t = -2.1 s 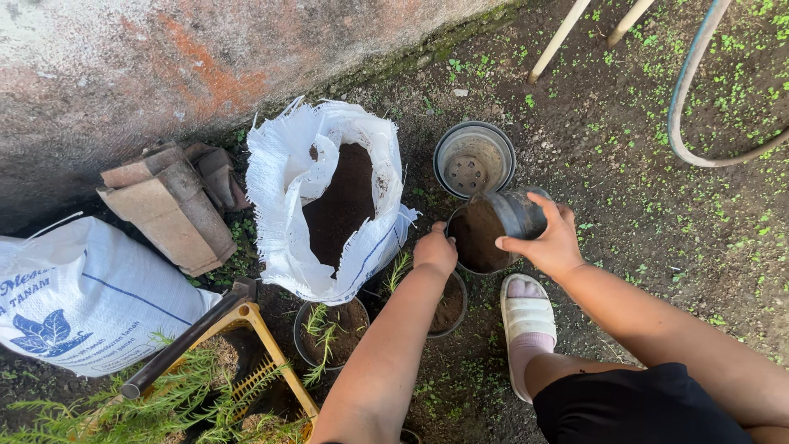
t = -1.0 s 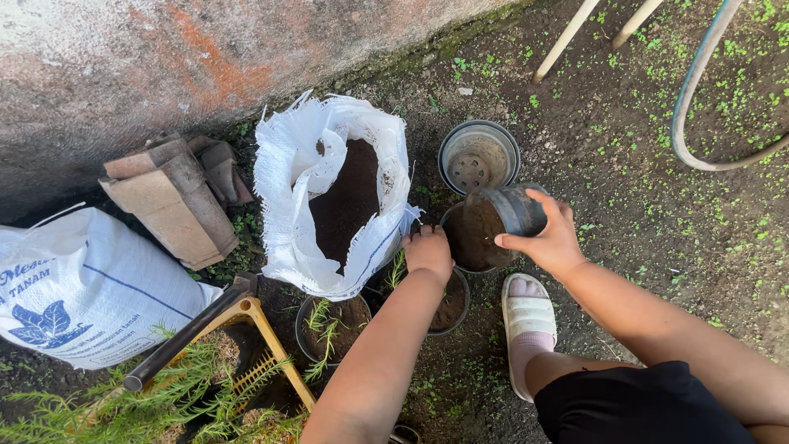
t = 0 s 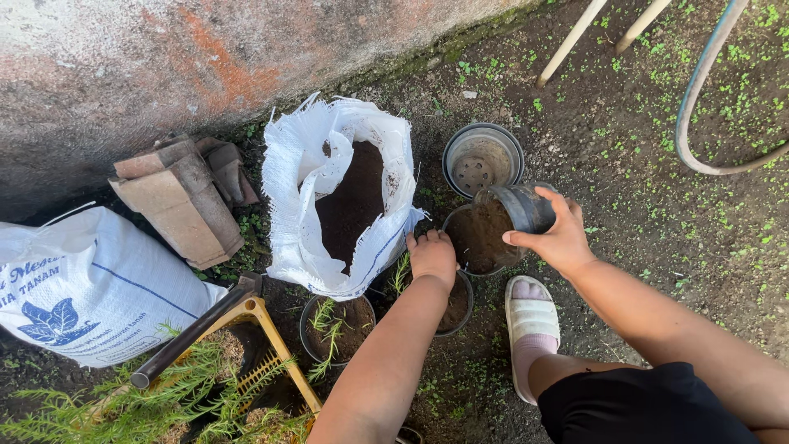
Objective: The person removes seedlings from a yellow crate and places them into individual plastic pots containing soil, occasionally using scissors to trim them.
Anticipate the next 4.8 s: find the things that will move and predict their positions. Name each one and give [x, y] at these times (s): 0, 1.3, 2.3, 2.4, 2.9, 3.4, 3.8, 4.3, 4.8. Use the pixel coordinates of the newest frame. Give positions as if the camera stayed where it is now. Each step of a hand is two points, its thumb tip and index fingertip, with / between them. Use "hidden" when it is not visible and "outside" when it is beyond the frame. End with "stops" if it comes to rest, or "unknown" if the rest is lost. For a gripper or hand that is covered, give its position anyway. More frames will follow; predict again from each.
dark plastic plant pot: [519, 211] [524, 220] [515, 214] [513, 214] [517, 210] [512, 218] [507, 222] [492, 225] [461, 250]
left hand: [454, 265]/[438, 234] [453, 256]/[453, 253] [403, 350]/[403, 344] [422, 359]/[417, 353] [439, 334]/[422, 317] [461, 338]/[452, 319] [465, 339]/[459, 323] [463, 334]/[460, 321] [444, 302]/[412, 262]
right hand: [507, 243]/[540, 188] [544, 225]/[564, 200] [498, 249]/[530, 192] [495, 251]/[526, 192] [499, 246]/[530, 186] [500, 261]/[528, 195] [494, 267]/[520, 201] [481, 273]/[498, 215] [513, 233]/[473, 228]

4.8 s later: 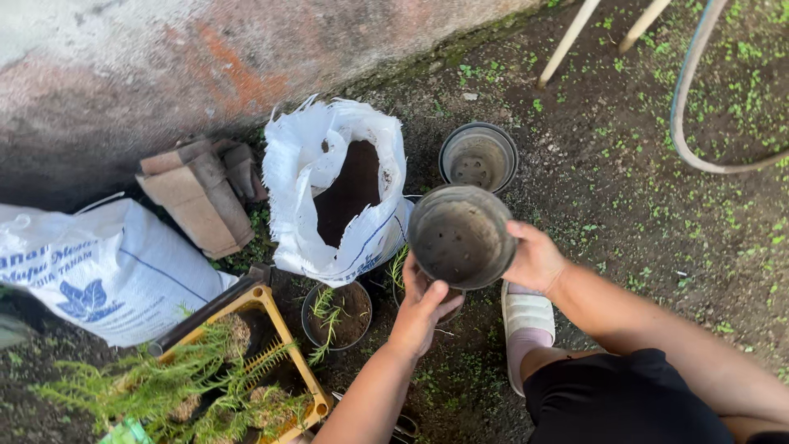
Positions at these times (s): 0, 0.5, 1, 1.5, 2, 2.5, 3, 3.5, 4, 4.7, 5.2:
dark plastic plant pot: [462, 237] [429, 242] [417, 235] [416, 236] [417, 235] [421, 236] [423, 233] stops
plastic pot with soil: [472, 236] [472, 236] [491, 224] [493, 226] [500, 232] [495, 235] [494, 236] [510, 228] [500, 231] [498, 242] [517, 231]
left hand: [443, 282]/[418, 249] [407, 284]/[386, 249] [396, 276]/[375, 245] [393, 276]/[372, 247] [392, 274]/[373, 246] [395, 275]/[375, 247] [395, 274]/[377, 243] stops
right hand: [512, 221]/[476, 218] [508, 225]/[514, 222] [517, 242]/[521, 223] [517, 248]/[517, 231] [526, 254]/[525, 239] [513, 252]/[509, 241] [509, 246]/[517, 244] [531, 253]/[528, 243] [513, 247]/[514, 242] [513, 252]/[521, 246] [538, 257]/[532, 250]

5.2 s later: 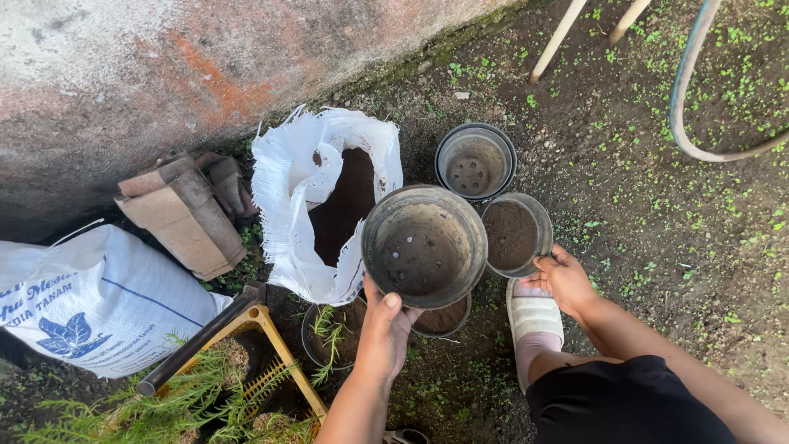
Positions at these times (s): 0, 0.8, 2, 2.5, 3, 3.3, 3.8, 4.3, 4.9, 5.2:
dark plastic plant pot: [424, 247] [433, 251] [349, 179] [332, 210] [346, 170] [346, 185] [364, 163] [378, 155] [346, 188] [341, 189]
open white soil sack: [324, 203] [324, 203] [300, 230] [330, 220] [313, 234] [318, 225] [352, 206] stops
left hand: [393, 297]/[378, 256] [402, 297]/[387, 261] [311, 241]/[253, 222] [268, 233]/[270, 236] [257, 233]/[266, 252] [278, 234]/[287, 241] [276, 257]/[302, 264] [281, 259]/[303, 264] [288, 255]/[304, 265] [293, 252]/[305, 266]
right hand: [538, 259]/[531, 252] [510, 260]/[511, 253] [352, 178]/[365, 111] [347, 241]/[328, 181] [342, 206]/[349, 139] [335, 221]/[342, 160] [353, 187]/[359, 152] [351, 180]/[371, 163] [312, 215]/[321, 214] [313, 217]/[318, 220]

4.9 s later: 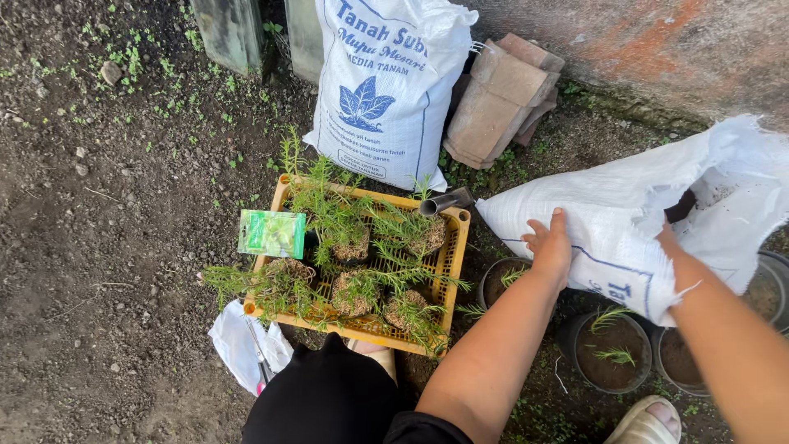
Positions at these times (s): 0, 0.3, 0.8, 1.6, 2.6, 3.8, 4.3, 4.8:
dark plastic plant pot: [678, 207] [678, 205] [678, 201] [719, 209] [758, 214] outside stops
open white soil sack: [641, 226] [646, 226] [647, 220] [634, 218] [657, 210] [742, 217] [734, 219] [731, 219]
left hand: [556, 208]/[529, 221] [562, 210]/[529, 222] [560, 211]/[526, 220] [581, 197]/[546, 193] [684, 232]/[656, 177] [744, 277]/[754, 252] [741, 324]/[750, 302] [734, 310]/[738, 303]
right hand: [620, 200]/[605, 201] [622, 202]/[601, 204] [642, 208]/[625, 204] [777, 217]/[748, 224] outside/[780, 237] outside outside outside

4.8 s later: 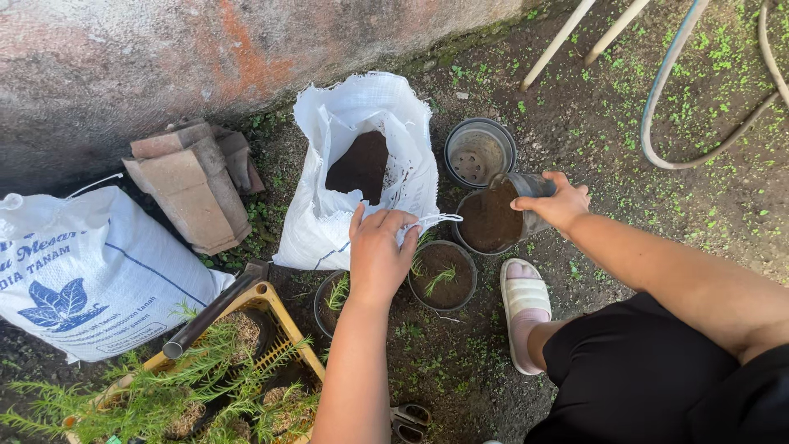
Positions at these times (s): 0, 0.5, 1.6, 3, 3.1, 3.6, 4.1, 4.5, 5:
dark plastic plant pot: [520, 203] [524, 203] [517, 203] [530, 205] [531, 204] [517, 210] [552, 207] [546, 231] [555, 229]
left hand: [415, 229]/[411, 223] [415, 230]/[412, 223] [416, 230]/[411, 222] [455, 235]/[447, 224] [471, 243]/[466, 233] [489, 274]/[465, 250] [500, 291]/[471, 256] [497, 295]/[480, 259] [490, 313]/[486, 291]
right hand: [513, 208]/[548, 172] [521, 203]/[554, 173] [518, 204]/[548, 173] [531, 205]/[563, 175] [534, 204]/[564, 176] [560, 196]/[529, 197] [589, 211]/[555, 205] [569, 244]/[554, 245] [514, 251]/[512, 228]

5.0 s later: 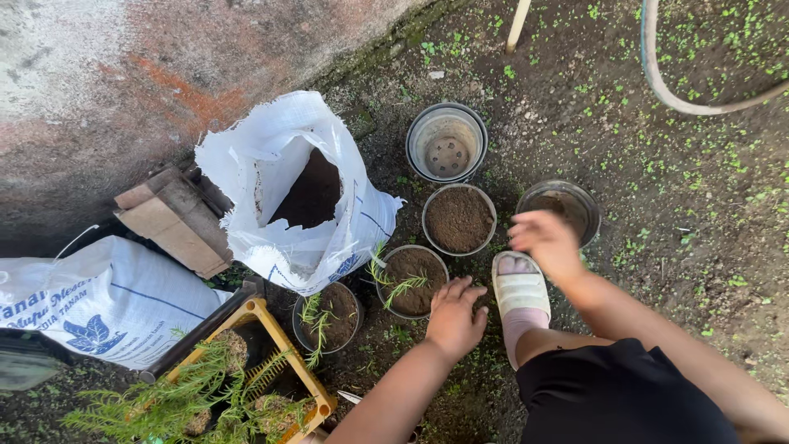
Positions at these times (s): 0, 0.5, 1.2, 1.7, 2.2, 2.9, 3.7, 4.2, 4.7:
plastic pot with soil: [459, 220] [465, 220] [475, 223] [476, 222] [477, 225] [471, 226] [471, 226] [468, 220] [464, 223]
left hand: [483, 313]/[482, 290] [460, 329]/[460, 310] [457, 323]/[458, 305] [461, 321]/[462, 302] [463, 318]/[465, 299] [458, 324]/[459, 304] [463, 327]/[464, 307] [481, 357]/[485, 338] [476, 352]/[481, 331]
right hand: [525, 243]/[522, 218] [496, 237]/[495, 227] [504, 242]/[510, 227] [507, 241]/[506, 224] [508, 245]/[509, 226] [495, 248]/[501, 231] [501, 249]/[501, 232] [500, 243]/[501, 226] [494, 247]/[495, 233]

